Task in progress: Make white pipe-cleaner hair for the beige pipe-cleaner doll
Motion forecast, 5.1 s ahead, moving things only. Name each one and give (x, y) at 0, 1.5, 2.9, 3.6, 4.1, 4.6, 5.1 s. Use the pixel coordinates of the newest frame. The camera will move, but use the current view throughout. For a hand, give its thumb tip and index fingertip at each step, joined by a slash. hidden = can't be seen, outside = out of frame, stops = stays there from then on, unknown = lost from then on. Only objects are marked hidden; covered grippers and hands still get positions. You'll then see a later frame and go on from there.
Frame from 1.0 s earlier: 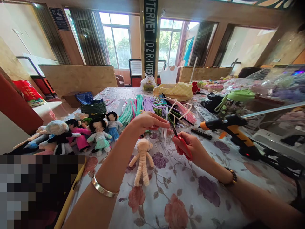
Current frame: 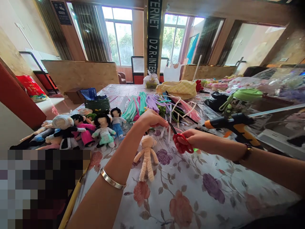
red-handled scissors: (179, 139) (171, 150) stops
white pipe cleaner: (163, 132) (162, 128) (172, 118) stops
left hand: (169, 126)/(167, 125) (165, 124)/(163, 123) (171, 111)/(165, 114) (171, 112)/(166, 115) (171, 112)/(167, 115) (172, 112)/(167, 115) (172, 112)/(164, 116)
right hand: (175, 143)/(181, 150) (174, 138)/(183, 142) (180, 130)/(181, 137) stops

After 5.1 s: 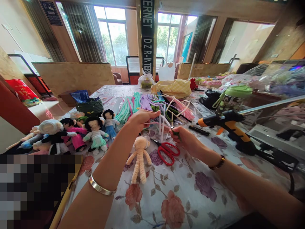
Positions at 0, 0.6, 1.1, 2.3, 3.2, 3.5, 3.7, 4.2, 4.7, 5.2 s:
red-handled scissors: (165, 150) (165, 150) (165, 150) (174, 131) (181, 131) (182, 131) (182, 131) (180, 133) (180, 135) (180, 137)
white pipe cleaner: (165, 120) (161, 119) (160, 119) (157, 114) (165, 111) (165, 111) (166, 111) (167, 114) (168, 116) (169, 119)
green lighter: (175, 134) (180, 123) (185, 135) hidden hidden hidden hidden hidden hidden hidden
left hand: (163, 113)/(155, 116) (161, 115)/(154, 114) (159, 114)/(152, 113) (152, 111)/(152, 112) (159, 113)/(159, 113) (160, 112)/(159, 113) (160, 112)/(159, 114) (168, 114)/(166, 117) (167, 117)/(166, 120) (167, 116)/(160, 120)
right hand: (173, 130)/(173, 135) (177, 123)/(180, 130) (181, 136)/(186, 136) (171, 129)/(171, 136) (177, 124)/(179, 136) (176, 125)/(178, 136) (176, 125)/(178, 136) (172, 129)/(175, 135) (172, 134)/(174, 138) (174, 137)/(178, 144)

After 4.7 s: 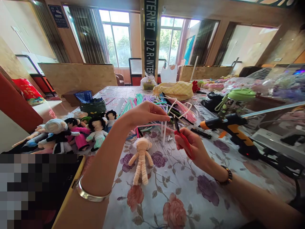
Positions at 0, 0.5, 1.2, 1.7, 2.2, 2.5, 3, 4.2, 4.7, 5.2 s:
white pipe cleaner: (171, 118) (172, 121) (171, 124) stops
left hand: (170, 119)/(169, 122) (171, 118)/(163, 121) (169, 121)/(163, 124) stops
right hand: (175, 136)/(177, 140) (177, 139)/(181, 146) (174, 141)/(178, 146) (175, 142)/(179, 147) stops

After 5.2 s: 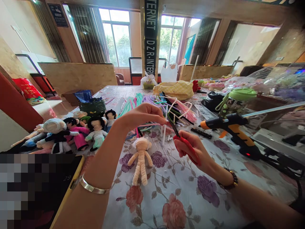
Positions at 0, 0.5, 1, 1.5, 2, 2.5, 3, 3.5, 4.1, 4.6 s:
red-handled scissors: (181, 140) (181, 140) (182, 140) (182, 141) (182, 140) (183, 139) (173, 139) (171, 142) (169, 142) (168, 142)
white pipe cleaner: (168, 124) (168, 124) (168, 124) (168, 125) (168, 124) (169, 123) (164, 127) (161, 129) (157, 129) (157, 128)
left hand: (167, 122)/(163, 124) (166, 122)/(163, 125) (166, 123)/(162, 125) (167, 122)/(163, 124) (167, 121)/(163, 124) (168, 121)/(165, 123) (163, 121)/(160, 124) (161, 125)/(158, 127) (157, 124)/(157, 127) (157, 127)/(156, 129)
right hand: (173, 141)/(181, 147) (172, 141)/(180, 147) (173, 140)/(183, 148) (173, 140)/(182, 148) (173, 141)/(181, 148) (174, 139)/(182, 148) (170, 137)/(176, 152) (168, 143)/(170, 152) (167, 145)/(173, 153) (165, 140)/(168, 149)

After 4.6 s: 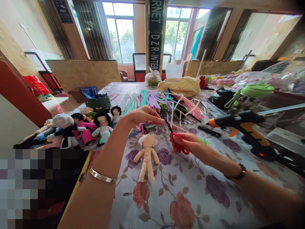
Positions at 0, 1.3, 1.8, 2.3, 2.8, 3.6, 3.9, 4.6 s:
red-handled scissors: (176, 139) (190, 132) (196, 131) (197, 130) (197, 130) (198, 131) (198, 131) (200, 130)
white pipe cleaner: (164, 125) (179, 125) (183, 118) (186, 113) (188, 113) (188, 114) (188, 114) (190, 117)
left hand: (164, 123)/(163, 125) (177, 121)/(178, 121) (185, 115)/(185, 115) (190, 113)/(188, 113) (195, 117)/(188, 113) (197, 118)/(188, 116) (194, 114)/(189, 115) (195, 112)/(191, 111)
right hand: (172, 136)/(175, 146) (183, 128)/(186, 133) (189, 128)/(191, 136) (189, 127)/(191, 135) (191, 126)/(191, 136) (197, 128)/(195, 140) (195, 127)/(194, 139) (193, 126)/(194, 133)

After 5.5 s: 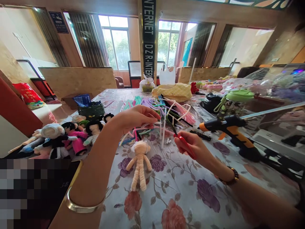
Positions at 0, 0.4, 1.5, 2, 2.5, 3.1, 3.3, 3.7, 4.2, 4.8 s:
red-handled scissors: (180, 141) (175, 151) (182, 139) (186, 136) (182, 142) (183, 143) stops
white pipe cleaner: (159, 124) (153, 135) (173, 137) (174, 136) (169, 132) (170, 133) stops
left hand: (160, 122)/(162, 120) (154, 134)/(161, 130) (175, 140)/(175, 140) (177, 137)/(171, 136) (164, 114)/(158, 116) (168, 118)/(161, 118) stops
right hand: (174, 139)/(180, 146) (167, 156)/(178, 157) (171, 147)/(176, 142) (175, 139)/(180, 137) (171, 143)/(179, 149) (172, 144)/(182, 149) (172, 143)/(183, 149) (172, 142)/(183, 149) (173, 142)/(186, 150) (172, 143)/(190, 150)

